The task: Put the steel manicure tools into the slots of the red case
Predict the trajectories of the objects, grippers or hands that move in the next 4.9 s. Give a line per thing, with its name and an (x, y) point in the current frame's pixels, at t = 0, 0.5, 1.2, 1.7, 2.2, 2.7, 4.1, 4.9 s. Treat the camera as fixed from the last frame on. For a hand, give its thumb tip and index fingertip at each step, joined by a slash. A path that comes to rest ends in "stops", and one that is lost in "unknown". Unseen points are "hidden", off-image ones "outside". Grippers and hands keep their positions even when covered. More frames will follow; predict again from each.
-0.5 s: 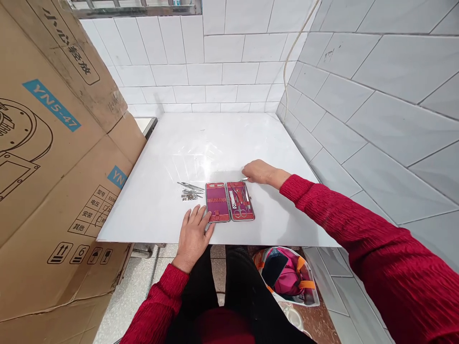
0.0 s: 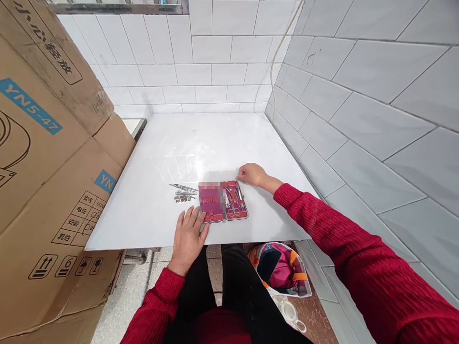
steel cuticle nipper: (235, 196) (235, 196) (235, 196) (231, 195) (245, 194) (244, 187) stops
small steel scissors: (234, 209) (234, 209) (234, 209) (234, 209) (234, 209) (234, 209) (234, 207) (238, 219)
right hand: (238, 179)/(242, 181) (233, 177)/(234, 176) (252, 177)/(253, 178) (226, 202)/(232, 206) (250, 203)/(253, 207) (248, 196)/(250, 198) (234, 211)/(237, 209) (249, 219)/(247, 220)

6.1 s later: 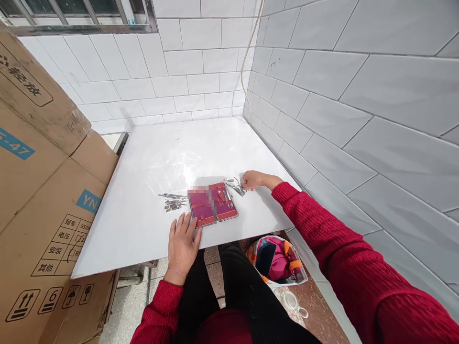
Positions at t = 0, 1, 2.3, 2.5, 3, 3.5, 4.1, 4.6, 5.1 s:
slim steel manicure tool: (225, 194) (225, 193) (220, 185) (219, 183) (219, 176) stops
flat steel manicure tool: hidden hidden hidden hidden (222, 193) (221, 191) (225, 173) (222, 176) (222, 176)
small steel manicure stick: hidden hidden hidden hidden hidden hidden (222, 194) (223, 189) (229, 173)
left hand: (199, 230)/(199, 220) (210, 229)/(215, 217) (232, 225)/(232, 213) stops
right hand: (248, 192)/(247, 192) (225, 190)/(227, 195) (223, 194)/(224, 191) (224, 196)/(222, 194) (218, 188)/(220, 191) (222, 189)/(224, 193) (227, 175)/(227, 176) (225, 195)/(225, 193) (229, 176)/(230, 179)

